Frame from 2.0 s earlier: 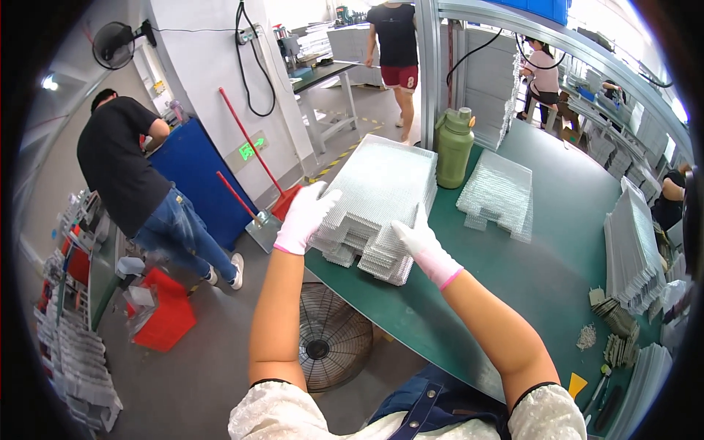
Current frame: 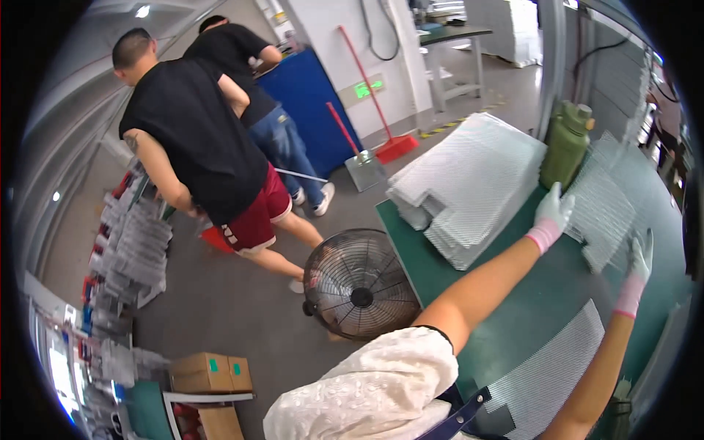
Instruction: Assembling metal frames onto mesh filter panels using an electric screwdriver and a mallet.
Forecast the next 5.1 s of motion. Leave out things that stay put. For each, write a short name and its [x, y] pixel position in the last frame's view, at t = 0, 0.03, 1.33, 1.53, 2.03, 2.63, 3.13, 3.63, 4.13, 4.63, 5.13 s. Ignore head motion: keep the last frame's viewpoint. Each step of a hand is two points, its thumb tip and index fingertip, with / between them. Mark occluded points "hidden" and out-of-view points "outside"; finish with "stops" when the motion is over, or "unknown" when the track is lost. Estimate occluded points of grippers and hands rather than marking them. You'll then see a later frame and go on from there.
notched metal mesh sheet: [603, 207] [596, 202] [562, 368] [555, 371] [552, 368] stops
left hand: [561, 196]/[544, 181] [561, 192]/[546, 179] [511, 379]/[525, 336] [507, 380]/[519, 336] [510, 374]/[517, 335] [506, 373]/[529, 340] [519, 359]/[525, 348] [523, 358]/[529, 348] [520, 354]/[526, 343] [514, 353]/[524, 342] [514, 358]/[523, 345]
right hand: [630, 228]/[643, 219] [631, 233]/[640, 223] [536, 421]/[567, 417] [532, 422]/[563, 418] [529, 417]/[562, 414] [531, 415]/[555, 415] unknown

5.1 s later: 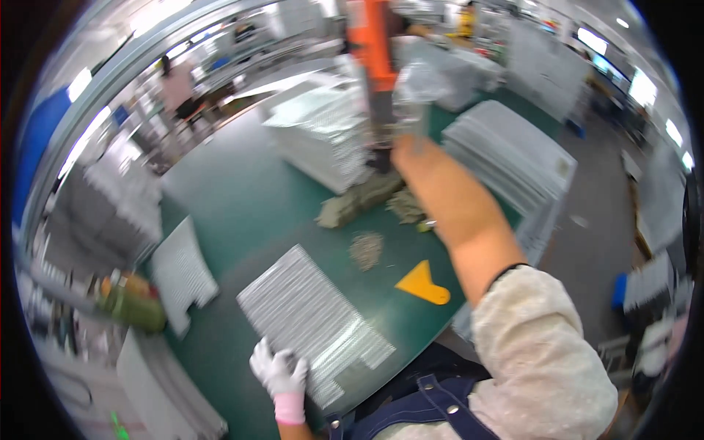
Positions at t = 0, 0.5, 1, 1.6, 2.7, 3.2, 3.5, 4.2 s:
silver mesh filter sheet: [319, 108] [287, 126] [206, 139] [253, 330] [310, 327] [308, 328] [304, 321] [317, 339]
left hand: [303, 363]/[289, 357] [307, 360]/[288, 355] [291, 361]/[282, 355] [284, 386]/[260, 368] [323, 371]/[280, 366] [319, 368]/[295, 355] [339, 359]/[329, 352] [353, 405]/[355, 400]
right hand: [355, 95]/[360, 94] [334, 118]/[343, 94] [305, 132]/[309, 117] [345, 308]/[337, 264] [367, 329]/[362, 295] [356, 327]/[349, 299] [344, 353]/[326, 341] [359, 359]/[341, 349]

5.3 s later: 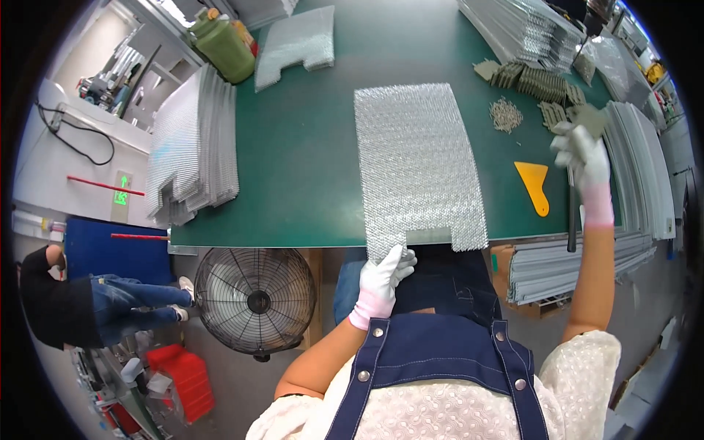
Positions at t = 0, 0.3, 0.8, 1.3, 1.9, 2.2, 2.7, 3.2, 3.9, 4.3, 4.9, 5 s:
silver mesh filter sheet: [418, 163] [426, 168] [423, 170] [428, 174] [426, 166] [430, 168] [423, 185] [425, 192] [421, 152] [424, 152] [424, 161] [424, 161]
olive plastic latch piece: [588, 119] [441, 265] [430, 262] [427, 261] [429, 257] [434, 252] [443, 268] [438, 269] [417, 225] [428, 233] stops
bendable metal frame strip: hidden hidden hidden hidden hidden hidden hidden hidden hidden [559, 268] [540, 259] [529, 261]
left hand: [397, 248]/[403, 246] [402, 248]/[405, 240] [421, 262]/[422, 258] [416, 259]/[419, 250] [430, 228]/[434, 209] [433, 230]/[446, 210] [430, 244]/[446, 228] [372, 165]/[355, 143] [383, 238]/[400, 205] [383, 254]/[389, 230] [432, 250]/[443, 231] [419, 271]/[434, 248]
right hand: [573, 137]/[566, 130] [448, 269]/[445, 270] [450, 254]/[446, 262] [465, 248]/[464, 254] [434, 272]/[425, 280] [447, 254]/[431, 262] [448, 279]/[438, 292] [469, 154]/[476, 128] [541, 281]/[538, 270] [522, 268]/[523, 263] [590, 260]/[590, 261] [592, 259]/[585, 260]

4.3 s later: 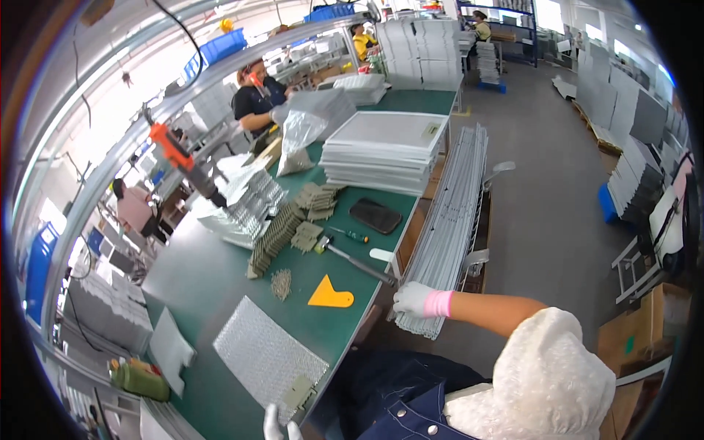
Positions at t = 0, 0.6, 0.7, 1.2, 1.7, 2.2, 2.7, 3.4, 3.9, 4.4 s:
silver mesh filter sheet: [267, 355] [270, 361] [270, 361] [270, 361] [270, 361] [270, 361] [270, 361] [270, 361] [270, 361] [277, 371]
bendable metal frame strip: [424, 275] [381, 313] [384, 318] [370, 418] [379, 424] [407, 422] [415, 428] [380, 430] stops
left hand: [296, 423]/[286, 411] [304, 400]/[302, 385] [305, 416]/[304, 398] [254, 406]/[235, 392] [289, 411]/[273, 413] [322, 431]/[319, 429] [326, 431]/[320, 428] [261, 315]/[257, 306] [312, 434]/[316, 434] [304, 430]/[311, 426]
right hand: [406, 314]/[402, 311] [426, 241]/[433, 236] [438, 228]/[440, 232] [332, 250]/[326, 221] [289, 328]/[280, 309] [317, 305]/[309, 289] [370, 274]/[362, 263] [344, 371]/[349, 371] [345, 364]/[352, 366] [347, 360]/[353, 365]

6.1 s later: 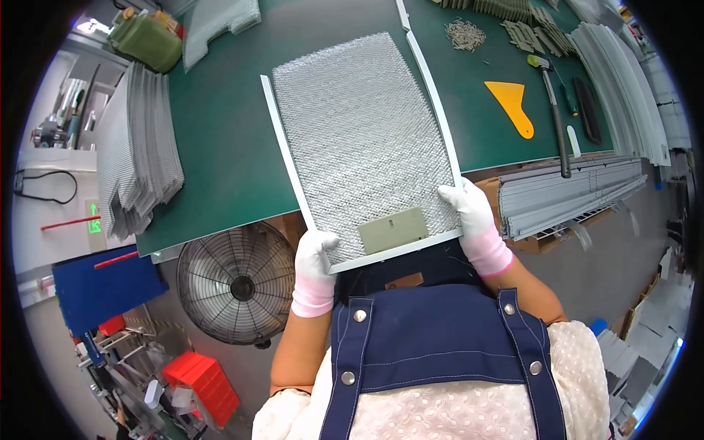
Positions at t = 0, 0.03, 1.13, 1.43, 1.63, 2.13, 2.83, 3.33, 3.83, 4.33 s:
silver mesh filter sheet: [363, 145] [364, 145] [374, 154] [373, 153] [372, 151] [389, 151] [372, 158] [374, 178] [373, 178] [376, 184]
olive plastic latch piece: [393, 230] [393, 230] [395, 245] [395, 245] [395, 243] [388, 247] [394, 245] [397, 272] [394, 277] [403, 287]
bendable metal frame strip: [396, 252] [397, 251] [400, 265] [398, 264] [398, 262] [384, 264] [400, 263] [403, 287] [398, 291] [406, 296]
left hand: [332, 235]/[333, 234] [331, 231]/[333, 229] [335, 238]/[335, 227] [330, 235]/[333, 225] [331, 236]/[334, 224] [322, 247]/[319, 226] [313, 233]/[322, 231] [334, 244]/[339, 239] [319, 236]/[326, 230] [318, 215]/[326, 217]
right hand: [442, 185]/[436, 183] [442, 186]/[436, 183] [444, 203]/[439, 197] [441, 205]/[435, 195] [442, 206]/[436, 194] [425, 223]/[423, 210] [457, 185]/[450, 186] [453, 184]/[451, 188] [440, 195]/[442, 195] [440, 184]/[441, 183]

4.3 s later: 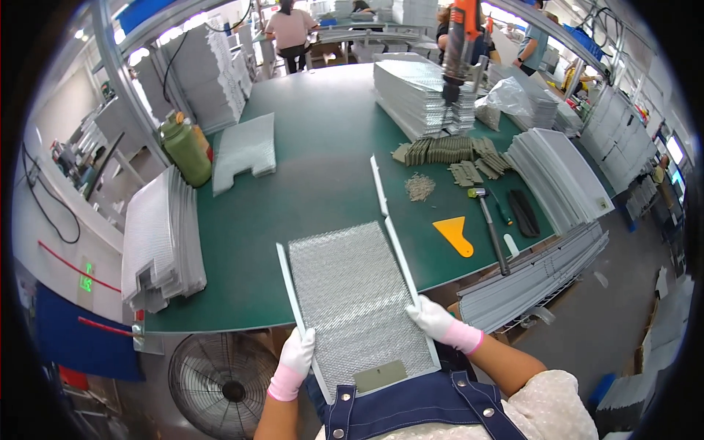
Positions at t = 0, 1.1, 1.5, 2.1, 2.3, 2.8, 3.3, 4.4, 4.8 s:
silver mesh filter sheet: [357, 302] [385, 311] [363, 343] [366, 344] [367, 345] [383, 339] [385, 321] [404, 335] [401, 336]
olive plastic latch piece: [381, 376] [460, 344] [446, 345] [446, 345] [449, 346] [464, 340] hidden [484, 339] [481, 339]
bendable metal frame strip: [385, 388] [477, 339] [462, 336] [461, 341] [464, 342] [480, 337] [475, 329] [496, 345] [494, 345]
left hand: [314, 326]/[319, 329] [333, 367]/[330, 371] [373, 302]/[368, 285] [408, 302]/[396, 295] [408, 303]/[395, 297] [423, 296]/[409, 287] [404, 293]/[391, 285] [397, 293]/[381, 283] [365, 297]/[347, 285]
right hand: [407, 302]/[408, 302] [408, 275]/[408, 274] [400, 297]/[394, 288] [420, 297]/[411, 289] [422, 299]/[414, 290] [433, 287]/[423, 283] [428, 290]/[417, 281] [407, 284]/[394, 279] [406, 291]/[394, 285]

